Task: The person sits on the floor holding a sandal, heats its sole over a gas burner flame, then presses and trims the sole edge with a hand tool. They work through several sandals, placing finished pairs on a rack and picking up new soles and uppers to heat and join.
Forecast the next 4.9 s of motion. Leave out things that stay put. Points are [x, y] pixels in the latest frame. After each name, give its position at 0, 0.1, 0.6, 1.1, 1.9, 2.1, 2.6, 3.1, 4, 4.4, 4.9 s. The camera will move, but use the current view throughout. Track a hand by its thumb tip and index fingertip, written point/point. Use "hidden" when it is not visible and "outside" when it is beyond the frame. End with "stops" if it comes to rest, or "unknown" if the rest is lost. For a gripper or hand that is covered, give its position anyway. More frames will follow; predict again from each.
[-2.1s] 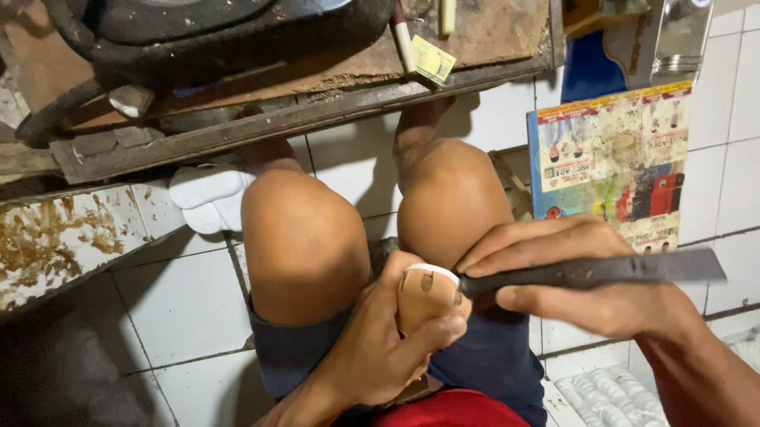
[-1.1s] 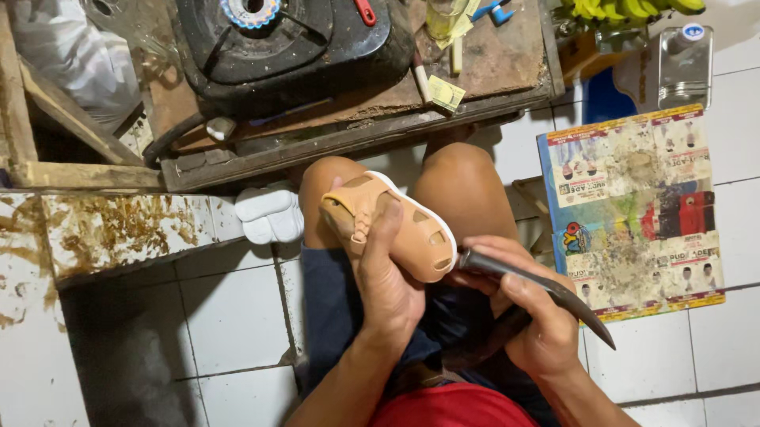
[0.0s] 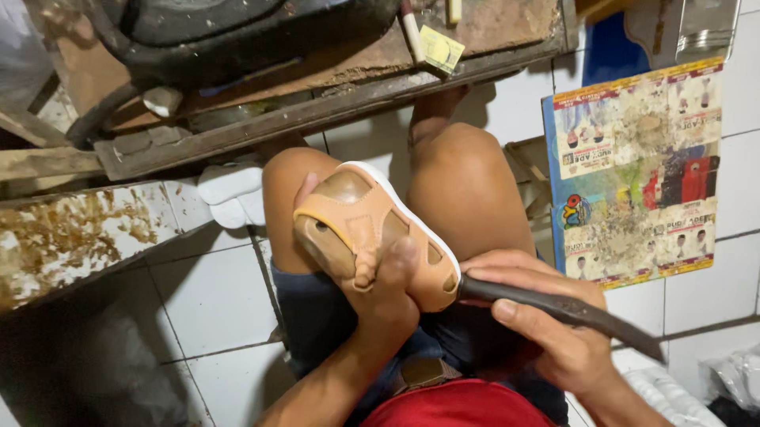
tan sandal with white sole: [378, 237] [377, 240] [383, 244] [401, 251] [401, 278] [403, 277] [407, 284] [410, 289] [453, 298] [472, 295] [482, 299]
dark metal cobbler's hammer: [564, 308] [568, 313] [567, 295] [571, 282] [568, 302] [559, 288] [546, 266] [555, 266] [606, 199] [585, 210] [619, 252]
left hand: [402, 243]/[311, 183] [409, 251]/[311, 192] [423, 265]/[325, 203] [443, 283]/[370, 200] [386, 271]/[387, 204] [392, 270]/[393, 204] [404, 277]/[411, 211] [407, 288]/[414, 218] [486, 371]/[451, 232] [516, 370]/[476, 239] [531, 365]/[482, 227]
right hand: [501, 309]/[476, 280] [502, 315]/[480, 287] [515, 308]/[484, 284] [506, 304]/[477, 282] [508, 310]/[479, 290] [497, 300]/[467, 281] [488, 286]/[459, 264] [507, 280]/[467, 261] [568, 182]/[569, 155] [557, 201]/[578, 166] [492, 341]/[513, 287]

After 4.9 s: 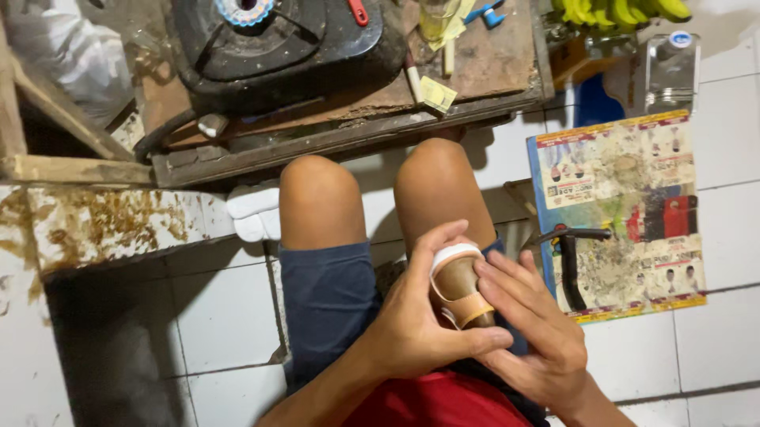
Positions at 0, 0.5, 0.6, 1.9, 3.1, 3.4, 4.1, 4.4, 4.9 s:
tan sandal with white sole: [461, 288] [463, 328] [462, 329] [458, 344] [442, 325] [452, 285] [403, 254] [388, 259] [400, 252]
dark metal cobbler's hammer: [566, 241] [566, 241] [566, 241] [566, 241] [566, 241] [566, 241] [566, 241] [568, 236] [567, 279]
left hand: [501, 344]/[462, 228] [497, 385]/[483, 289] [494, 387]/[481, 289] [491, 391]/[450, 247] [466, 380]/[441, 278] [448, 333]/[434, 224] [411, 282]/[401, 216] [383, 263]/[371, 209] [389, 256]/[382, 205]
right hand: [472, 334]/[486, 274] [468, 386]/[469, 268] [467, 388]/[467, 269] [464, 404]/[445, 295] [460, 395]/[448, 260] [469, 271]/[468, 215] [473, 273]/[432, 237] [538, 225]/[569, 190] [553, 275]/[494, 262]

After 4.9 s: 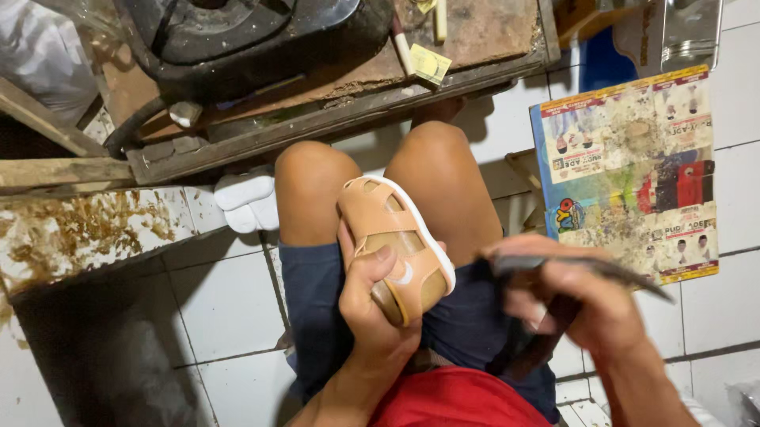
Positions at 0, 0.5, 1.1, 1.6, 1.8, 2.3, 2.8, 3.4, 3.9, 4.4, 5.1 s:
tan sandal with white sole: [394, 247] [392, 247] [388, 244] [391, 241] [412, 284] [442, 284] [418, 270] [446, 283] [448, 288] [446, 308] [369, 283]
dark metal cobbler's hammer: [576, 269] [553, 273] [545, 258] [536, 257] [570, 239] [582, 232] [541, 251] [546, 227] [537, 211] [592, 193] [571, 237]
left hand: [382, 254]/[374, 196] [389, 261]/[365, 197] [397, 267]/[361, 190] [408, 273]/[355, 192] [403, 271]/[374, 225] [482, 304]/[440, 237] [446, 304]/[427, 264] [461, 317]/[441, 282] [459, 324]/[456, 304] [471, 337]/[442, 284] [348, 342]/[320, 204]
right hand: [561, 264]/[496, 251] [502, 287]/[473, 274] [484, 290]/[457, 276] [469, 278]/[452, 267] [508, 252]/[483, 240] [560, 212]/[570, 201] [498, 266]/[464, 257] [477, 279]/[456, 269] [482, 280]/[454, 274] [533, 210]/[508, 203] [563, 222]/[577, 209]

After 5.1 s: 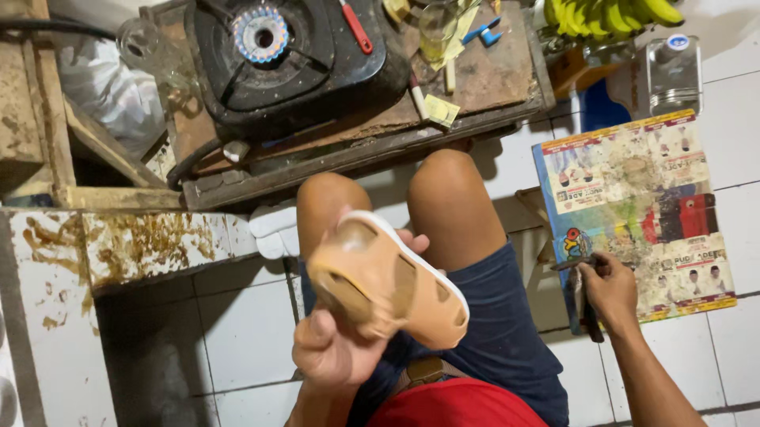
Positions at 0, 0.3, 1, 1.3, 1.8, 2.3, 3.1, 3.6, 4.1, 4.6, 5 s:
tan sandal with white sole: [389, 282] [464, 294] [606, 208] [605, 212] [612, 180] [573, 150] [502, 241] [467, 320] outside outside outside
tan sandal upper on a last: hidden hidden hidden hidden hidden hidden hidden outside outside [238, 342] [410, 192]
left hand: [372, 325]/[348, 219] [492, 355]/[451, 234] [508, 325]/[511, 281] [503, 322]/[507, 287] [505, 316]/[511, 283] [498, 204]/[505, 185] [517, 256]/[516, 211] [399, 398]/[441, 299] outside outside outside
right hand: [572, 252]/[585, 240] [528, 289]/[515, 291] [584, 201]/[622, 197] [607, 208]/[660, 190] [643, 187]/[608, 175] [589, 197]/[569, 203] [513, 232]/[502, 190] [499, 325]/[459, 281] [232, 421]/outside [286, 334]/[242, 275] [384, 171]/[378, 146]

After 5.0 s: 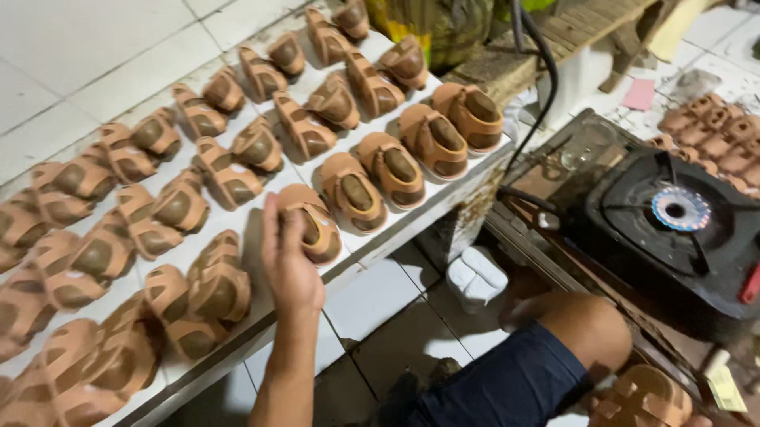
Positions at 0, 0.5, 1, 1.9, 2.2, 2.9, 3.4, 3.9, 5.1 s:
tan sandal with white sole: [306, 223] [348, 228] stops
tan sandal upper on a last: [641, 401] outside outside [715, 347] [730, 353] [719, 360] [721, 196] [707, 217] [714, 412]
white rubber sole: hidden hidden [483, 283] [627, 196] [696, 192] [673, 195] [631, 172] [621, 185] [608, 308]
left hand: [288, 214]/[272, 190] [515, 285]/[522, 279] [474, 277]/[488, 268] [628, 215]/[646, 162] [704, 210]/[720, 143] [678, 211]/[684, 154] [660, 161]/[646, 138] [629, 154]/[631, 147] [592, 254]/[632, 259]
right hand: [638, 363]/[637, 339] outside outside/[758, 357] [732, 331]/[685, 301] outside/[713, 307] [756, 355]/[700, 320] [718, 173]/[724, 183] [677, 202]/[706, 199] outside/[704, 367]

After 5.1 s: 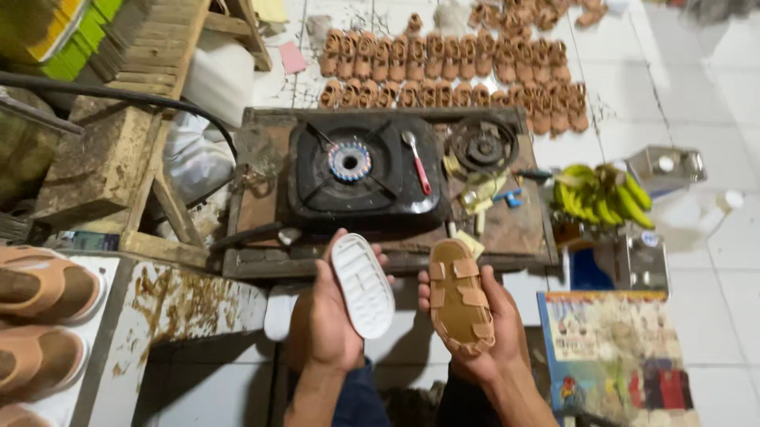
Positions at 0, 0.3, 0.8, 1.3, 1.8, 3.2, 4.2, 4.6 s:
tan sandal upper on a last: [460, 297] [463, 342] [441, 358] [441, 402] outside outside outside outside
white rubber sole: [362, 285] [407, 339] [411, 320] [413, 353] [411, 378] [432, 412] outside outside
left hand: [316, 260]/[349, 230] [371, 318]/[392, 274] [394, 339]/[408, 297] [384, 380]/[411, 334] [378, 409]/[404, 359] [389, 380]/[409, 343] outside outside
right hand: [489, 269]/[443, 259] [454, 364]/[474, 305] [420, 389]/[460, 320] outside/[461, 364] outside/[461, 396] outside/[474, 424] outside outside

